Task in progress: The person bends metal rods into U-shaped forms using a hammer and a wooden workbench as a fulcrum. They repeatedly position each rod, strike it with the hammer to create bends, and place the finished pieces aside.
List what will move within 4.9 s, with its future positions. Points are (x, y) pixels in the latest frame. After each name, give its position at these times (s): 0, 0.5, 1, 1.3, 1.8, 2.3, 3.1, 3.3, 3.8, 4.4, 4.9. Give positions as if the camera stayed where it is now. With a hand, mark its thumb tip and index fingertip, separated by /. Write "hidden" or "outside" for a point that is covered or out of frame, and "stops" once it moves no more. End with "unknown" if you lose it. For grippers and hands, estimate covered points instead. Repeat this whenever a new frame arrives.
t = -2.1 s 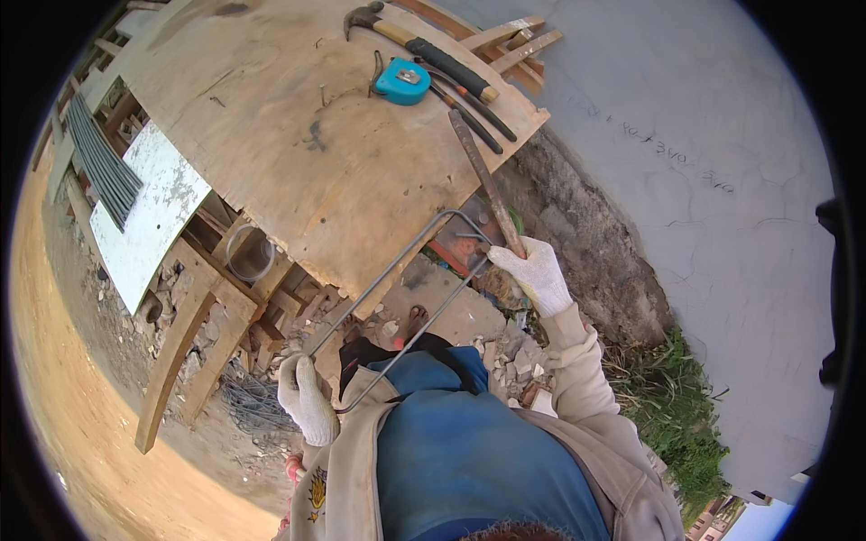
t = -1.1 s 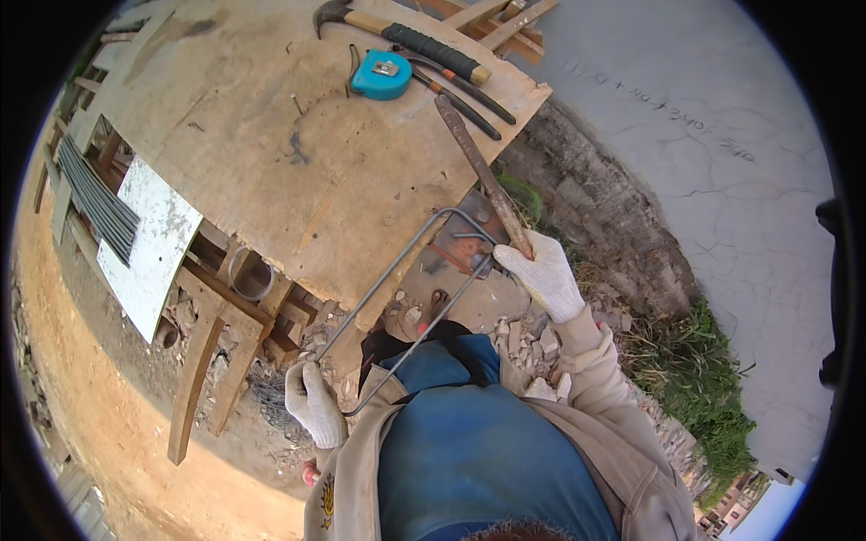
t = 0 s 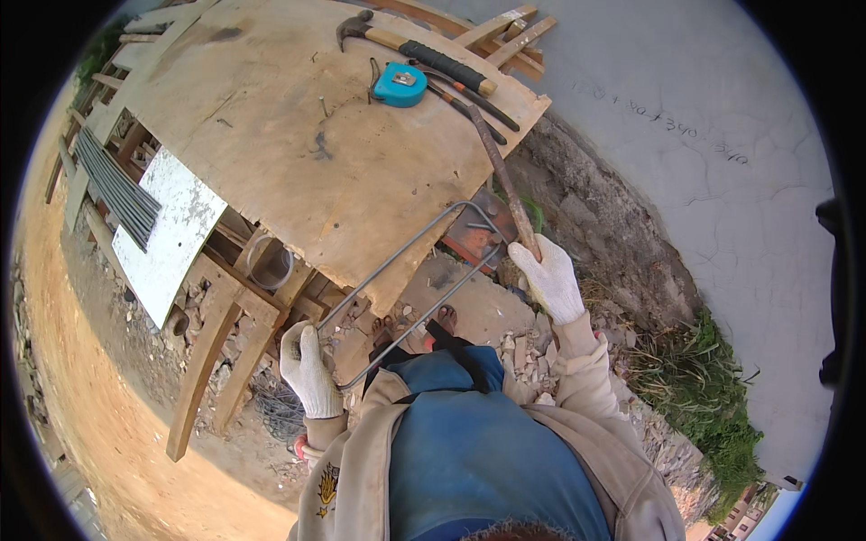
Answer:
rectangular bent steel rod loop: (386, 265) (381, 252) (372, 244) (370, 246) (373, 244) (371, 242) (391, 256) (396, 253) (394, 247) (393, 246) (397, 253)
rusty rebar bending bar: (514, 203) (584, 281) (580, 257) (579, 241) (580, 241) (587, 248) (517, 329) (522, 335) (518, 338) (514, 377) (448, 401)
left hand: (307, 329)/(309, 325) (300, 322)/(300, 316) (293, 317)/(292, 308) (293, 314)/(291, 308) (295, 316)/(293, 309) (294, 309)/(293, 303) (328, 300)/(345, 321) (330, 302)/(344, 323) (322, 295)/(335, 319) (318, 289)/(329, 312) (337, 288)/(346, 313)
right hand: (512, 247)/(523, 261) (588, 317)/(592, 312) (590, 272)/(606, 268) (586, 253)/(604, 246) (586, 254)/(606, 247) (586, 260)/(608, 254) (523, 357)/(531, 363) (517, 366)/(525, 364) (517, 378)/(523, 361) (516, 442)/(507, 446) (422, 487)/(410, 489)

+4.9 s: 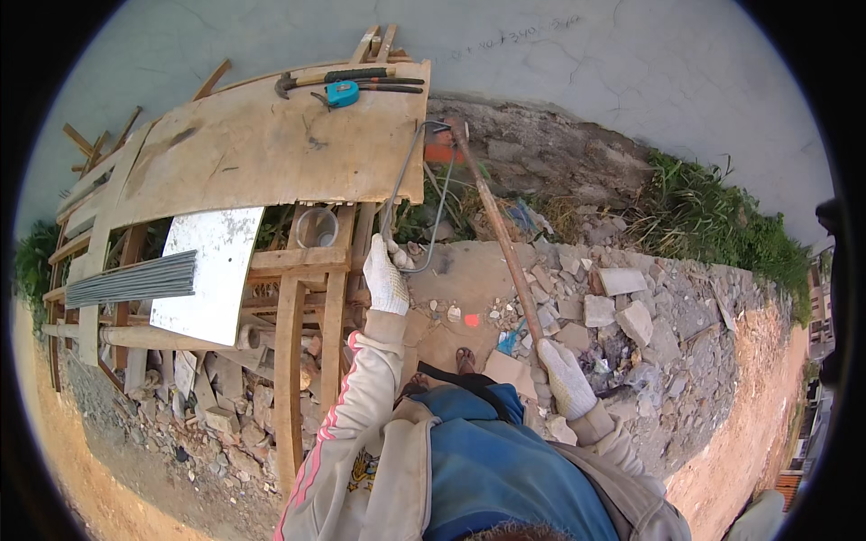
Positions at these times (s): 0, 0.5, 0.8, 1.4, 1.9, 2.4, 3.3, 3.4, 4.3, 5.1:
rectangular bent steel rod loop: (402, 179) (403, 175) (402, 176) (401, 180) (404, 174) (421, 184) (391, 471) (390, 474) hidden hidden
rusty rebar bending bar: (506, 246) (515, 238) (508, 241) (459, 253) (424, 235) (482, 255) hidden hidden hidden hidden
left hand: (374, 234)/(391, 250) (378, 232)/(396, 246) (376, 233)/(394, 247) (374, 237)/(393, 250) (377, 235)/(394, 251) (407, 239)/(421, 246) (408, 462)/(417, 453) (411, 474)/(416, 462) (456, 435)/(460, 437) (167, 273)/(165, 281)
right hand: (546, 339)/(540, 357) (554, 326)/(549, 343) (546, 333)/(541, 358) (442, 362)/(446, 375) (366, 349)/(362, 347) (485, 368)/(489, 373) (540, 328)/(545, 329) (535, 324)/(540, 325) (528, 306)/(533, 304) (503, 283)/(506, 283)

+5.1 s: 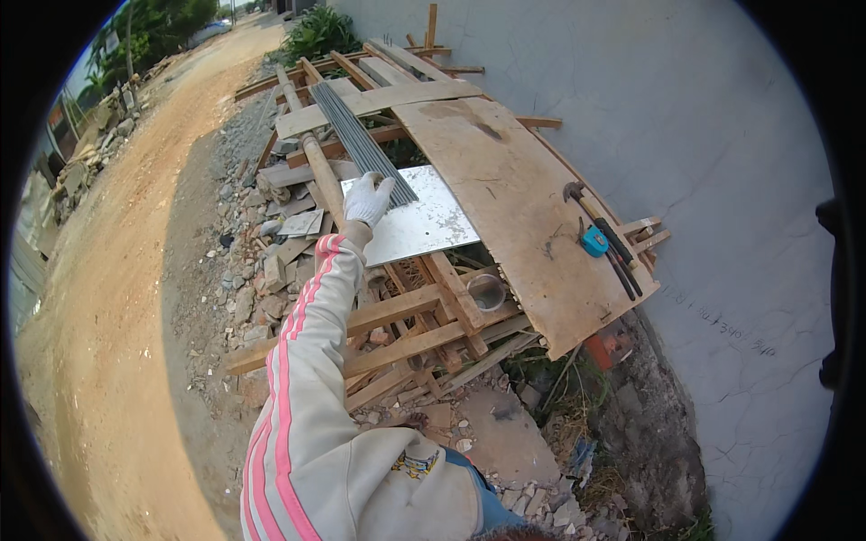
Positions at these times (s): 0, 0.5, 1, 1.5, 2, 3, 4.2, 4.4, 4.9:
rusty rebar bending bar: hidden hidden hidden (620, 459) (621, 414) (648, 439) (662, 420) (658, 405) (652, 371)
thin steel rod: hidden hidden (340, 162) (384, 174) (542, 309) (614, 340) (606, 346) (605, 350) (605, 354)
left hand: (391, 181)/(382, 182) (352, 168)/(345, 174) (342, 163)/(334, 167) (382, 151)/(384, 152) (588, 370)/(590, 374) (617, 357)/(611, 350) (595, 303)/(586, 278) stops
right hand: (518, 467)/(519, 470) (520, 439)/(521, 444) (524, 446)/(527, 450) (607, 447)/(605, 451) (609, 441)/(624, 433) (640, 459)/(643, 461) (661, 431)/(671, 435) (657, 411)/(668, 415) (657, 375)/(664, 374)

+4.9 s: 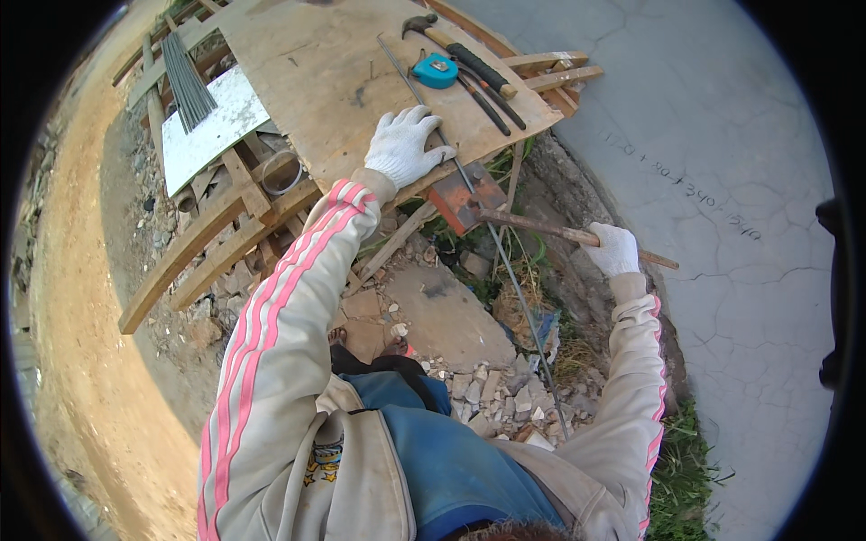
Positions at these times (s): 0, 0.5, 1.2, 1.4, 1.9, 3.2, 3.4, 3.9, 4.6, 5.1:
rusty rebar bending bar: (575, 235) (567, 242) (589, 244) (581, 263) (527, 317) (460, 342) (482, 344) (567, 335) (587, 182) (573, 304)
thin steel rod: (483, 214) (483, 216) (494, 219) (488, 223) (449, 237) (422, 221) (437, 221) (441, 172) outside (483, 196)
left hand: (451, 152)/(436, 121) (442, 143)/(433, 120) (544, 385)/(538, 409) (501, 397)/(495, 421) (344, 354)/(350, 367) (287, 254)/(305, 257) (295, 289)/(312, 288) (204, 312)/(206, 297) (117, 265)/(125, 259) (269, 271)/(270, 264)
right hand: (583, 241)/(594, 240) (577, 249)/(588, 251) (593, 251)/(601, 252) (585, 275)/(593, 275) (520, 328)/(534, 339) (419, 422)/(428, 444) (444, 425)/(451, 448) (473, 348)/(474, 355) (506, 212)/(506, 208) (548, 337)/(557, 346)

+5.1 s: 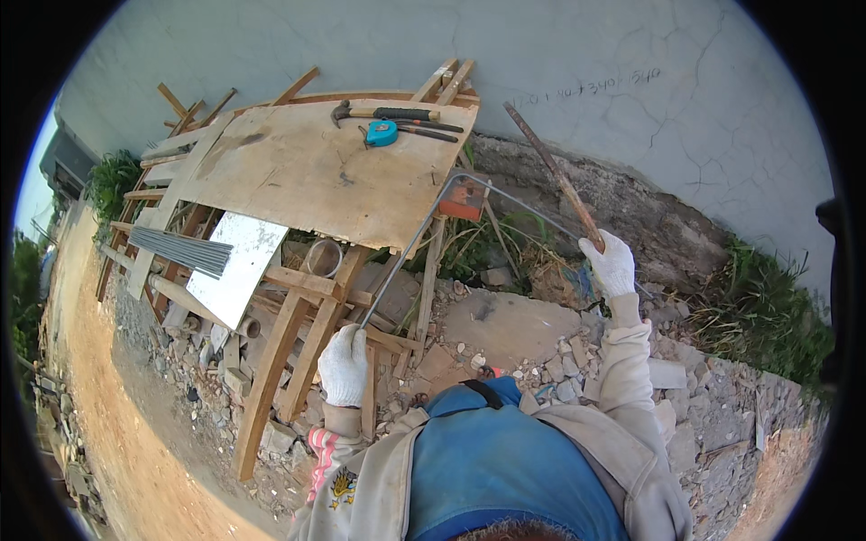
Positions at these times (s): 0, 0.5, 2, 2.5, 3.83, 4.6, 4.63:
rusty rebar bending bar: (578, 207) (561, 208) (590, 205) (563, 193) (567, 210) (584, 233) (581, 231)
thin steel rod: (474, 179) (466, 185) (469, 194) (467, 195) (467, 193) stops
left hand: (360, 333)/(357, 329) (352, 324)/(346, 323) (429, 192)/(423, 191) (429, 196)/(423, 193) (431, 194)/(425, 192) (540, 300)/(548, 316) (540, 301)/(547, 317)
right hand: (581, 239)/(593, 244) (567, 236)/(580, 239) (610, 225)/(628, 224) (592, 194)/(606, 187) (649, 203)/(661, 211) (658, 253)/(672, 262) (657, 254)/(672, 260)

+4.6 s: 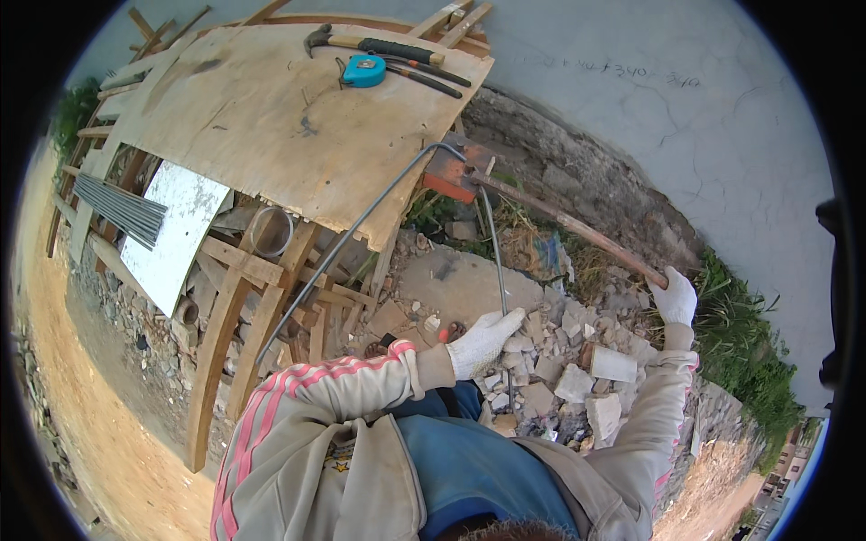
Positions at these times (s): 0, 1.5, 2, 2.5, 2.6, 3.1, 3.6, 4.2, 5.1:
rusty rebar bending bar: (575, 226) (549, 270) (544, 281) (520, 298) (523, 296) (525, 293) (520, 299) (561, 263) (681, 111)
thin steel rod: (465, 160) (466, 161) (464, 159) (460, 160) (462, 162) (458, 158) (461, 157) (458, 158) (449, 221)
left hand: (523, 313)/(527, 331) (433, 304)/(432, 316) (415, 292)/(421, 301) (387, 269)/(394, 273) (389, 271)/(396, 276) (399, 275)/(390, 266) (395, 269)/(387, 261) (340, 281)/(357, 279) (527, 77)/(510, 66)
right hand: (651, 277)/(664, 286) (593, 370)/(600, 372) (575, 388)/(581, 392) (527, 404)/(538, 415) (529, 403)/(540, 414) (539, 399)/(545, 399) (529, 402)/(541, 409) (549, 371)/(559, 378) (549, 179)/(562, 169)

